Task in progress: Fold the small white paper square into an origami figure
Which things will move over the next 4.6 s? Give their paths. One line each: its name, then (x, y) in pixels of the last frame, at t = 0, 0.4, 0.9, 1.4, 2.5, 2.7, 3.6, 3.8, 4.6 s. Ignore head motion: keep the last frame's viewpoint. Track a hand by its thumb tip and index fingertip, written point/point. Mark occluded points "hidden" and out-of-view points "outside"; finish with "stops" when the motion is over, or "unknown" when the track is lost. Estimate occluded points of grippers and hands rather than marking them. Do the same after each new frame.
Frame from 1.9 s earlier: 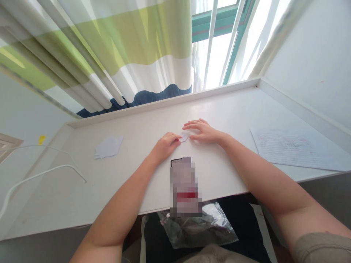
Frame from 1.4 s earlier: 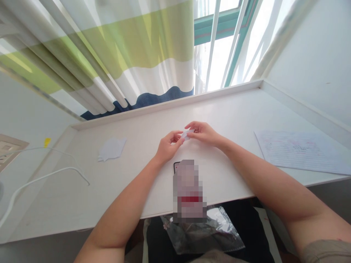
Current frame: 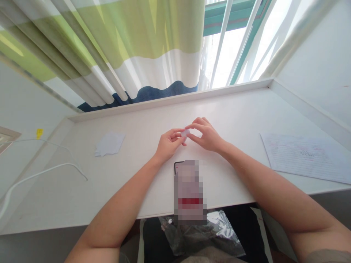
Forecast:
small white folded origami paper: (185, 134) (186, 137) (184, 139) (186, 141) (187, 142) stops
left hand: (188, 138)/(185, 132) (187, 141)/(187, 135) (185, 142)/(182, 141) (183, 142)/(185, 138) (184, 138)/(186, 137) (184, 138)/(186, 138) (182, 137)/(185, 137) (182, 137)/(185, 138) (183, 142)/(187, 144)
right hand: (187, 134)/(184, 132) (186, 141)/(184, 139) (185, 139)/(189, 140) (189, 140)/(184, 137) (188, 136)/(186, 138) (191, 136)/(187, 139) (188, 136)/(186, 138) (189, 138)/(187, 140) (192, 139)/(188, 140)

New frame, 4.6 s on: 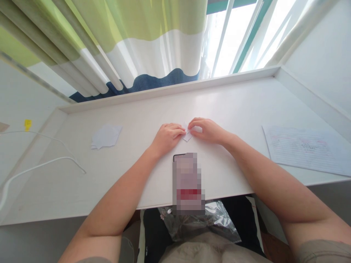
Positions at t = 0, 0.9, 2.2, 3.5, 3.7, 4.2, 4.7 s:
left hand: (182, 134)/(186, 137) (183, 142)/(187, 139) (182, 141)/(183, 140) (181, 134)/(182, 136) stops
right hand: (192, 131)/(187, 133) (190, 133)/(187, 137) (188, 136)/(185, 137) (186, 137)/(183, 135) (186, 137)/(184, 136) (185, 135)/(184, 137) (185, 131)/(184, 134)

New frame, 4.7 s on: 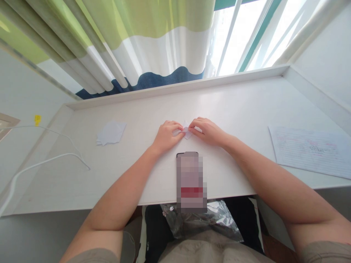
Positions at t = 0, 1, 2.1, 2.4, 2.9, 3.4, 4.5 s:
left hand: (184, 133)/(184, 132) (184, 130)/(185, 131) (180, 126)/(183, 127) (182, 126)/(182, 123) (183, 129)/(187, 129) (186, 132)/(189, 131) (186, 133)/(191, 132)
right hand: (189, 130)/(188, 133) (188, 127)/(190, 132) (187, 127)/(190, 132) (186, 129)/(182, 129) (190, 132)/(185, 133) (189, 131)/(188, 133) (197, 132)/(192, 133)

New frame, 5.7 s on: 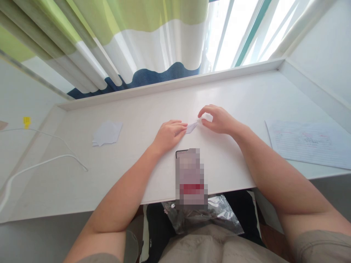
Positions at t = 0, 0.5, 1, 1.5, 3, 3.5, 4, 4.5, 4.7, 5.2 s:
small white folded origami paper: (191, 127) (190, 128) (191, 128) (192, 130) (194, 130) (195, 130) (195, 129) (192, 135) (191, 136) (190, 134)
left hand: (185, 131)/(189, 130) (183, 131)/(190, 127) (184, 132)/(190, 132) (188, 135)/(190, 138) (193, 132)/(194, 132) (191, 132)/(194, 135) (193, 136)/(195, 136) (190, 133)/(194, 135) (189, 134)/(191, 133) (187, 128)/(187, 128)
right hand: (201, 122)/(196, 121) (196, 125)/(193, 126) (197, 127)/(193, 130) (194, 133)/(196, 132) (196, 130)/(196, 131) (199, 127)/(197, 129) (197, 122)/(196, 127) (193, 127)/(194, 129) (191, 131)/(193, 131) (188, 129)/(191, 130)

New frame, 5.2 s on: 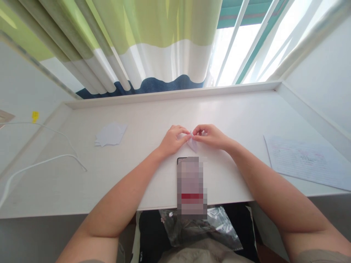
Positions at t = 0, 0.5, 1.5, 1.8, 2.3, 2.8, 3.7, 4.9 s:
left hand: (190, 135)/(190, 136) (192, 135)/(188, 139) (192, 134)/(191, 135) (193, 135)/(190, 135) (192, 136)/(187, 137) (190, 133)/(188, 138) (191, 133)/(185, 137) (188, 142)/(192, 144)
right hand: (191, 137)/(194, 138) (188, 134)/(191, 137) (191, 133)/(193, 138) (189, 133)/(193, 137) (188, 136)/(190, 139) (188, 138)/(189, 139) (189, 139)/(190, 138) (194, 131)/(190, 131)

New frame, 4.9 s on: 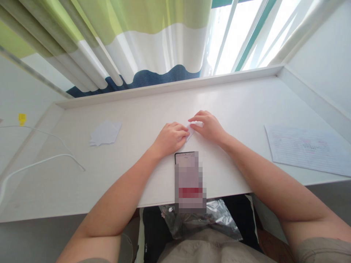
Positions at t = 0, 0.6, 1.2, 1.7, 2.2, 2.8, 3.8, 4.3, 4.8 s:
small white folded origami paper: (190, 132) (191, 130) (192, 127) (193, 123) (193, 126) (194, 126) (192, 127) (187, 123) (186, 122)
left hand: (185, 137)/(190, 138) (189, 138)/(190, 139) (190, 135)/(191, 139) (191, 135)/(195, 134) (191, 135)/(197, 133) (188, 139)/(198, 135) (183, 128)/(183, 125) (186, 129)/(184, 125) (189, 126)/(186, 125)
right hand: (191, 125)/(187, 125) (193, 130)/(187, 124) (191, 117)/(192, 122) (193, 114)/(192, 121) (191, 119)/(196, 120) (190, 118)/(196, 120) (194, 111)/(194, 121) (184, 121)/(189, 123) (185, 123)/(190, 120)

